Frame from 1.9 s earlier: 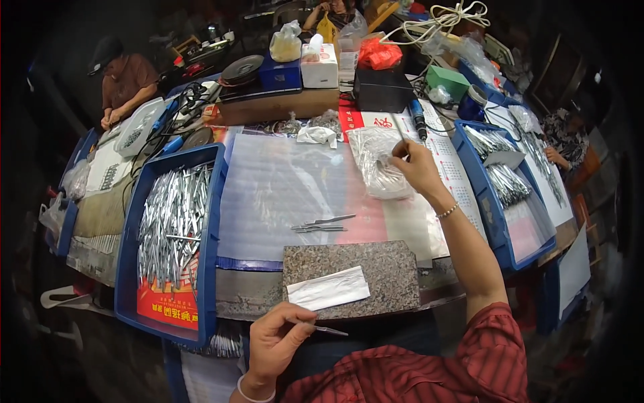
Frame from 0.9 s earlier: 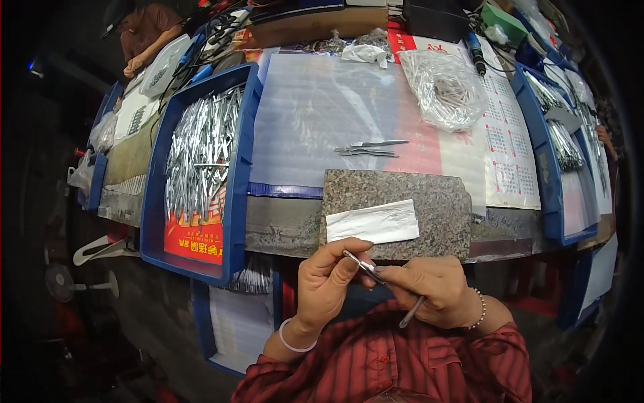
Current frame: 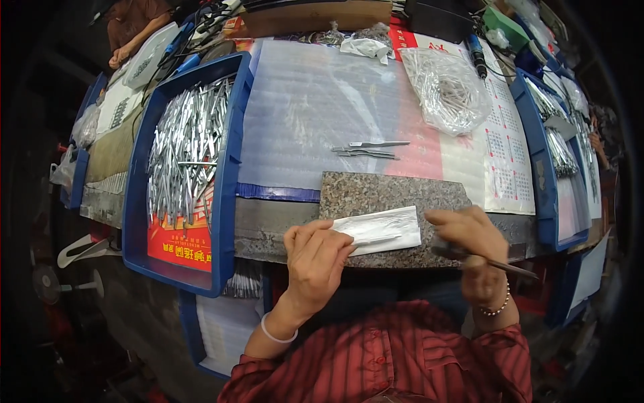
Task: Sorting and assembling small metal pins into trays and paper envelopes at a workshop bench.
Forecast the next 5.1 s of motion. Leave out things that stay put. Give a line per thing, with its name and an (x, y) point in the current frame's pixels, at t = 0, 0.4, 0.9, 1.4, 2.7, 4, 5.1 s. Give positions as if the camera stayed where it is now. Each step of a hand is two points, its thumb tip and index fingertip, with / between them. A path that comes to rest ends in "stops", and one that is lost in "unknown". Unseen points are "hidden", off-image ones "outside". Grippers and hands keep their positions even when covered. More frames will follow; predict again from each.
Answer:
dark-handled screwdriver-like tool: (483, 262) (451, 242) (415, 239) (408, 252) (420, 259) (359, 302) (501, 152)
slim metal tweezers: (370, 241) (376, 240) (356, 245) (351, 246) (352, 306) hidden hidden
left hand: (350, 248)/(348, 240) (355, 249)/(355, 241) (337, 252)/(339, 243) (330, 253)/(333, 242) (321, 316)/(321, 314) (219, 285)/(216, 284) (352, 156)/(348, 152)
right hand: (453, 257)/(440, 228) (403, 245)/(404, 233) (366, 245)/(378, 241) (355, 258)/(361, 230) (381, 291)/(375, 288) (354, 313)/(348, 305) (484, 170)/(483, 166)

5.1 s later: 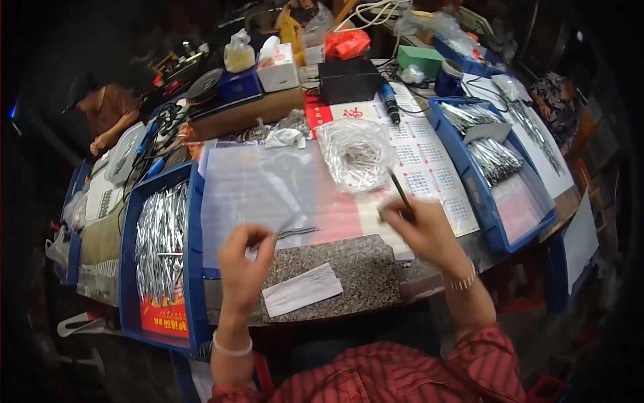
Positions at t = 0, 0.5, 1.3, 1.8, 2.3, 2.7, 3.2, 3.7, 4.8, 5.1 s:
dark-handled screwdriver-like tool: (401, 194) (349, 149) (333, 318) (355, 349) (345, 368) (354, 335) (382, 312) (340, 328) (349, 301) (366, 284)
slim metal tweezers: hidden (293, 332) (315, 316) (312, 331) (303, 327) (317, 321) (311, 298) (308, 298) (297, 302) (293, 303)
left hand: (271, 238)/(267, 235) (287, 338)/(285, 328) (314, 318)/(310, 310) (286, 319)/(304, 310) (289, 322)/(303, 317) (301, 325)/(297, 320) (295, 307)/(290, 300) (291, 310)/(288, 304) (277, 312)/(274, 305) (270, 318)/(267, 313)
right hand: (387, 217)/(387, 213) (363, 171)/(364, 169) (337, 323)/(319, 303) (337, 339)/(320, 327) (333, 346)/(316, 334) (336, 321)/(330, 311) (348, 299)/(335, 279) (315, 333)/(299, 304) (306, 297)/(305, 286) (338, 279)/(337, 278)

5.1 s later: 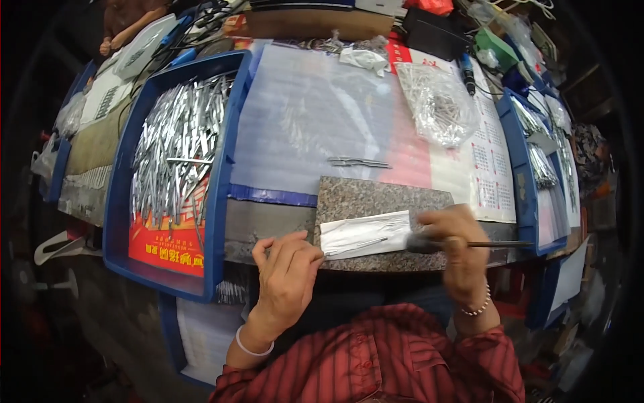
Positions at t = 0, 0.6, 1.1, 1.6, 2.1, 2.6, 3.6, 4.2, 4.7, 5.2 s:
dark-handled screwdriver-like tool: (465, 244) (413, 269) (384, 289) (373, 309) (439, 290) (432, 95) (464, 198) (457, 239) (433, 299) (404, 330)
slim metal tweezers: (354, 248) (352, 302) hidden hidden hidden hidden hidden hidden hidden hidden
slim metal tweezers: (357, 160) (357, 160) (357, 160) (357, 160) (362, 160) (370, 191) (386, 284) (400, 292) (397, 292) (379, 281)
small white strip insert: hidden hidden hidden hidden hidden hidden (421, 240) (432, 269) (395, 279) (381, 279)
left hand: (317, 261)/(320, 256) (329, 314)/(331, 304) (217, 309)/(216, 305) (247, 308)/(246, 302) (347, 162)/(344, 151) (376, 271)/(370, 264) (384, 276)/(388, 262) (395, 278)/(398, 270) (372, 267)/(388, 260) (367, 271)/(380, 266)
right hand: (438, 231)/(428, 230) (377, 293)/(372, 287) (358, 306)/(353, 293) (361, 323)/(357, 312) (420, 303)/(414, 297) (441, 117)/(440, 114) (424, 240)/(424, 228) (420, 279)/(414, 265) (406, 300)/(411, 281) (393, 302)/(387, 286)

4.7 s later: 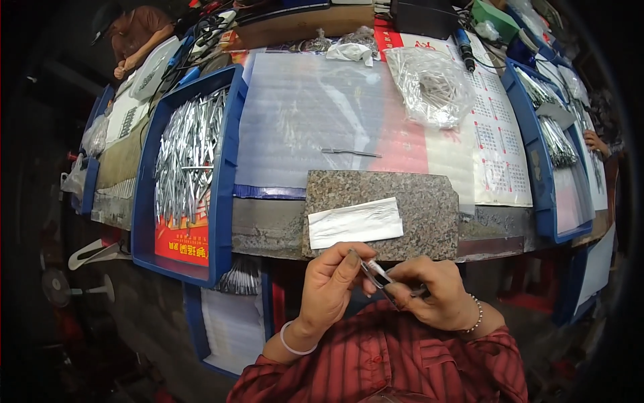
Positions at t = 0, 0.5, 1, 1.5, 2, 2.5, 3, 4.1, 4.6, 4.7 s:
dark-handled screwdriver-like tool: (419, 291) (386, 322) (424, 253) (419, 244) (386, 232) (386, 238) (431, 246) (440, 269) hidden hidden
slim metal tweezers: (376, 282) (358, 271) (372, 246) (358, 239) (338, 237) (338, 237) (351, 234) (230, 303) hidden hidden
small white strip insert: (377, 269) (361, 269) hidden hidden hidden hidden hidden hidden hidden hidden
left hand: (350, 257)/(370, 251) (344, 261)/(361, 256) (343, 255)/(344, 248) (338, 244)/(339, 236) (322, 242)/(321, 235) (319, 245)/(319, 237) (317, 243)/(317, 238) (233, 310)/(232, 305) (222, 278)/(220, 276) (220, 276)/(217, 274)
right hand: (390, 291)/(393, 271) (378, 293)/(365, 275) (409, 253)/(406, 237) (381, 245)/(385, 232) (348, 243)/(355, 232) (341, 241)/(340, 225) (408, 236)/(398, 225) (503, 198)/(457, 216) (486, 109)/(455, 126) (480, 94)/(451, 113)

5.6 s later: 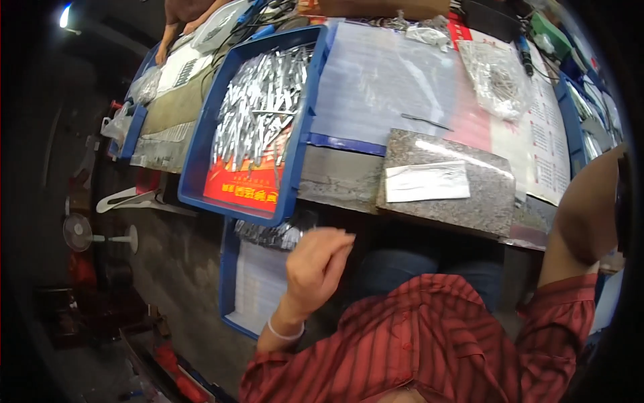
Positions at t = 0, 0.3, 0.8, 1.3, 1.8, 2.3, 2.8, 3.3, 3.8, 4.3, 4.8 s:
dark-handled screwdriver-like tool: hidden (567, 103) (491, 77) (514, 175) (479, 252) (460, 273) (458, 296) (491, 194) (497, 188) (480, 232) (460, 210)
slim metal tweezers: (427, 121) (427, 121) (402, 112) (458, 238) (435, 244) (423, 232) (427, 238) (426, 195) (429, 197) (416, 197) (397, 199)
small white strip insert: hidden hidden hidden (466, 204) (439, 232) (424, 231) hidden hidden hidden hidden hidden
left hand: (348, 244)/(351, 235) (406, 122)/(406, 111) (403, 121)/(401, 115) (445, 223)/(450, 215) (412, 222)/(432, 223) (411, 215)/(429, 217) (418, 228)/(428, 222) (400, 201)/(404, 192) (400, 207)/(406, 193) (384, 206)/(387, 195) (379, 204)/(383, 196)
right hand: (557, 55)/(545, 68) (564, 47)/(550, 44) (499, 98)/(499, 95) (468, 209)/(467, 201) (458, 247)/(454, 234) (439, 259)/(436, 239) (443, 259)/(437, 240) (482, 198)/(475, 179) (464, 183)/(461, 177) (410, 215)/(418, 194) (412, 200)/(409, 182)

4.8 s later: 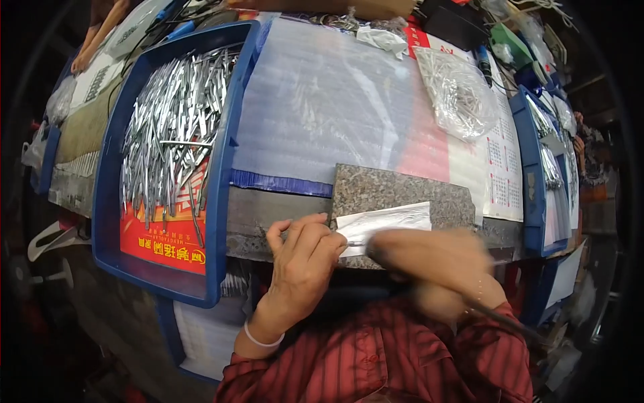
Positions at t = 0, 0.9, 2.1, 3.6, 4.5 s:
dark-handled screwdriver-like tool: (458, 294) (488, 254) (465, 218) (431, 249) (435, 272)
slim metal tweezers: (357, 245) (370, 241) hidden hidden hidden
handful of metal tweezers: hidden hidden hidden (153, 170) (145, 144)
left hand: (334, 250)/(339, 243) (330, 247)/(332, 242) (206, 275)/(204, 272) (194, 189)/(142, 155) (161, 175)/(147, 141)
right hand: (399, 284)/(390, 252) (478, 256)/(453, 244) (453, 239)/(443, 236) (422, 265)/(415, 264) (426, 283)/(417, 281)

